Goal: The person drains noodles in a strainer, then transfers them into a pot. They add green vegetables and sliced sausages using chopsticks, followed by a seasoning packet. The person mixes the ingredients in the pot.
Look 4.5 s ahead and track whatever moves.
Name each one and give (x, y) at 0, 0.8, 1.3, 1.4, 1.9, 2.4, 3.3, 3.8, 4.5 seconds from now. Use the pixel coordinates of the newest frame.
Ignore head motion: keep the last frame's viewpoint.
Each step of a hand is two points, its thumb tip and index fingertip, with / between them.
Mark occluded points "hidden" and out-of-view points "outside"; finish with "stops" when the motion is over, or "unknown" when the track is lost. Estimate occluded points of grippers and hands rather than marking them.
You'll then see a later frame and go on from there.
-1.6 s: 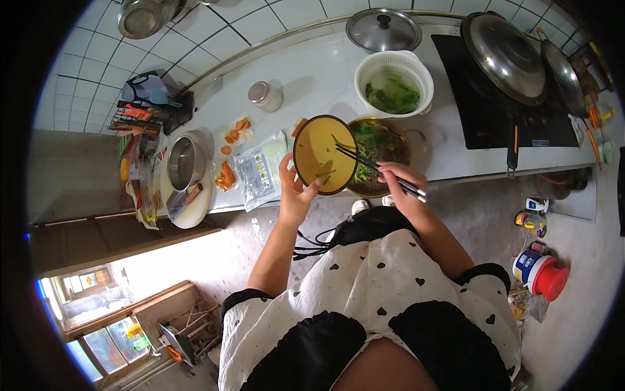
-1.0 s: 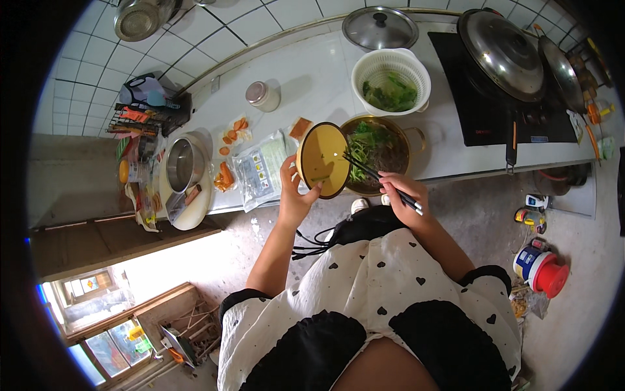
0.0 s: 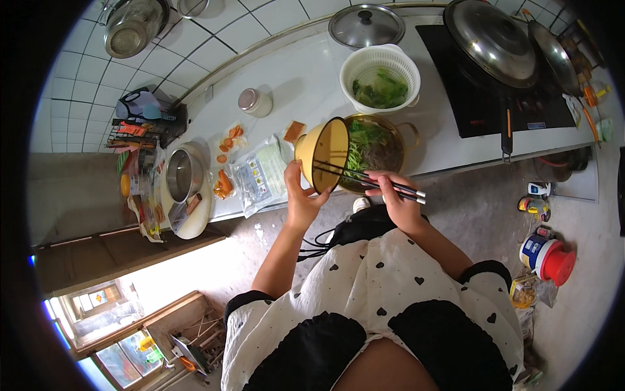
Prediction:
yellow enamel bowl: (322, 154) (319, 148) (283, 126) (287, 115) (304, 90) stops
pair of black chopsticks: (371, 181) (384, 177) (395, 177) (385, 181) (397, 177) (404, 165) (232, 142) stops
left hand: (329, 188)/(301, 161) (329, 181)/(303, 158) (281, 148)/(267, 138) (283, 136)/(275, 127) (300, 106)/(299, 100) (275, 126)/(277, 126) (237, 248)/(232, 245) (245, 264)/(242, 262) (250, 256)/(246, 253)
right hand: (382, 177)/(374, 175) (391, 174)/(385, 172) (391, 172)/(386, 170) (383, 177)/(378, 174) (392, 169)/(386, 168) (415, 160)/(406, 160) (232, 132)/(232, 135) (231, 138)/(233, 142) (229, 138)/(230, 140)

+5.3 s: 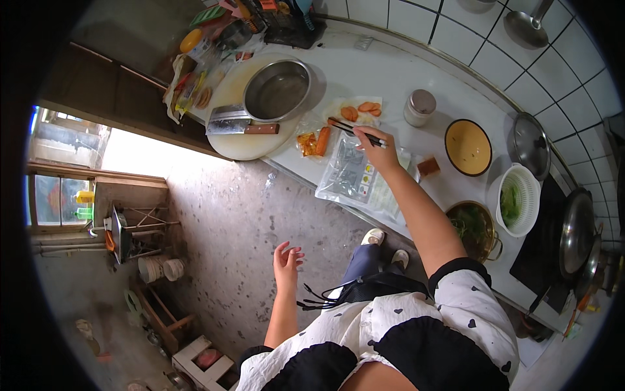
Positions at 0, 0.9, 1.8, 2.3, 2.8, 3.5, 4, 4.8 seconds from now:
pair of black chopsticks: (357, 132) (358, 120) (463, 178) (490, 276) (485, 274) (453, 180) (378, 121) (432, 158)
sausage slice: (332, 121) (331, 117) (409, 146) (468, 238) (459, 235) (462, 239) stops
sausage slice: (347, 113) (347, 113) (347, 113) (347, 113) (347, 113) (347, 113) (348, 113) (375, 123)
left hand: (293, 250)/(289, 243) (291, 249)/(287, 244) (302, 238)/(299, 231) (353, 243)/(352, 231) (353, 252)/(352, 241) (327, 243)/(324, 232) (295, 250)/(291, 242) (309, 242)/(306, 233)
right hand: (357, 133)/(354, 130) (361, 113)/(359, 113) (497, 188)/(484, 187) (503, 285)/(496, 281) (497, 281)/(491, 275) (468, 183)/(459, 177) (386, 114)/(381, 114) (461, 165)/(450, 166)

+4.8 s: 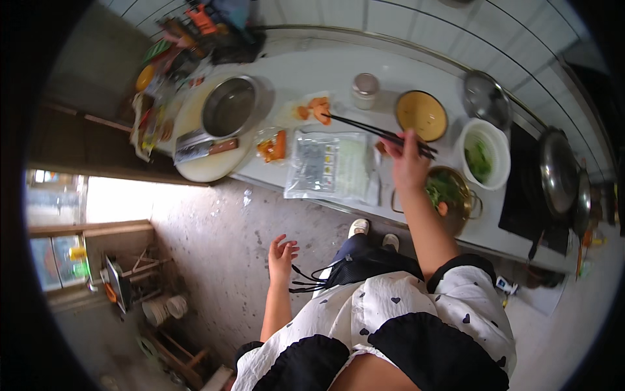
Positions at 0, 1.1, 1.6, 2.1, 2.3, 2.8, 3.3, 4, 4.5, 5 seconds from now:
pair of black chopsticks: (381, 133) (472, 248) (481, 236) (347, 112) (333, 112) (326, 116) (323, 115) (484, 230) (463, 245) (477, 246)
sausage slice: (322, 115) (443, 209) (450, 211) stops
sausage slice: (302, 112) (302, 112) (302, 112) (302, 112) (301, 113) (300, 112) (296, 114) (454, 199) (440, 220) (442, 221)
left hand: (289, 243)/(285, 236) (350, 234)/(349, 222) (341, 233)/(339, 221) (290, 253)/(285, 246) (282, 258)/(278, 252) (277, 255)/(272, 249) (276, 256)/(273, 250) (326, 221)/(325, 211) (349, 234)/(349, 223) (343, 239)/(342, 228)
right hand: (411, 132)/(401, 136) (485, 254)/(477, 251) (491, 242)/(483, 236) (356, 105)/(350, 106) (343, 103)/(339, 106) (331, 109)/(329, 111) (326, 108)/(324, 110) (501, 235)/(493, 234) (476, 248)/(468, 246) (490, 251)/(483, 247)

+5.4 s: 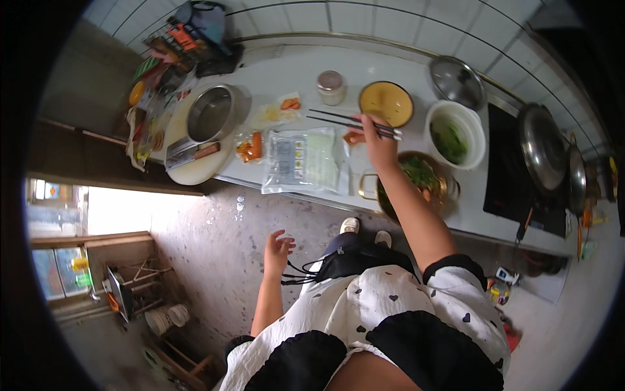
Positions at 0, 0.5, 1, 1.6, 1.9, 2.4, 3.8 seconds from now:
pair of black chopsticks: (354, 123) (311, 101) (312, 103) (306, 104) (308, 104) (306, 104) (460, 214)
sausage slice: (286, 104) (286, 105) (286, 107) (285, 106) (286, 107) (283, 108) (424, 208)
left hand: (287, 240)/(284, 231) (266, 257)/(264, 251) stops
right hand: (366, 118)/(358, 117) (319, 92)/(315, 93) (318, 94)/(315, 99) (307, 99)/(307, 101) (313, 96)/(311, 98) (310, 96)/(308, 101) (476, 207)/(467, 210)

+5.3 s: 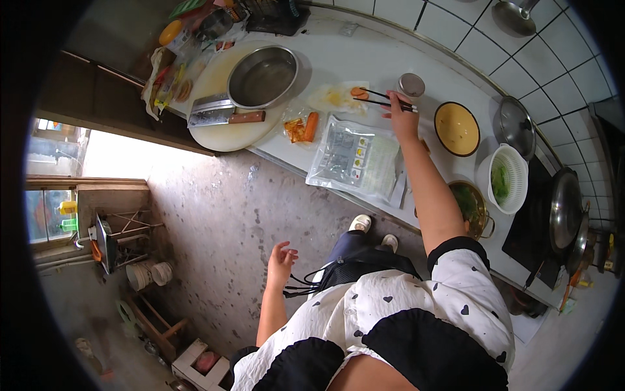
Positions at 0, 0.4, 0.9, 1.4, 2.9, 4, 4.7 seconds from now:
pair of black chopsticks: (386, 100) (386, 96) (389, 90) (403, 90) (492, 261) (391, 101) (402, 103)
sausage slice: (357, 93) (358, 92) (357, 88) (347, 76) (461, 235) stops
left hand: (291, 251)/(289, 244) (289, 249)/(287, 241) (292, 247)/(291, 240) (297, 247)/(296, 238) (359, 245)/(358, 235) (295, 252)/(293, 243) (300, 248)/(298, 239)
right hand: (392, 94)/(387, 93) (396, 90)/(390, 90) (397, 83)/(393, 86) (422, 83)/(412, 88) (503, 262)/(496, 260) (395, 96)/(392, 97) (413, 96)/(405, 99)

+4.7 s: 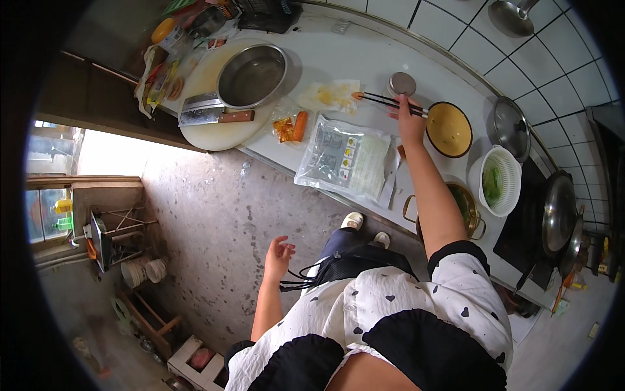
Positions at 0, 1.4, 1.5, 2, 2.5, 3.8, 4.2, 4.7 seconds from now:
pair of black chopsticks: (393, 103) (390, 102) (391, 102) (499, 251) (479, 275) (483, 164) (450, 131) (463, 139)
sausage slice: (357, 96) (358, 93) (356, 91) (468, 202) (472, 237) (470, 235) hidden hidden
left hand: (289, 246)/(287, 238) (286, 250)/(286, 241) (286, 250)/(286, 241) (313, 224)/(314, 215) (351, 228)/(354, 219) (326, 242)/(326, 232) (308, 246)/(309, 236) (398, 153)/(400, 134)
right hand: (403, 96)/(396, 98) (398, 96)/(393, 99) (402, 97)/(395, 101) (503, 256)/(495, 251) (465, 275)/(472, 275) (473, 177)/(473, 165) (437, 144)/(436, 132) (464, 173)/(460, 151)

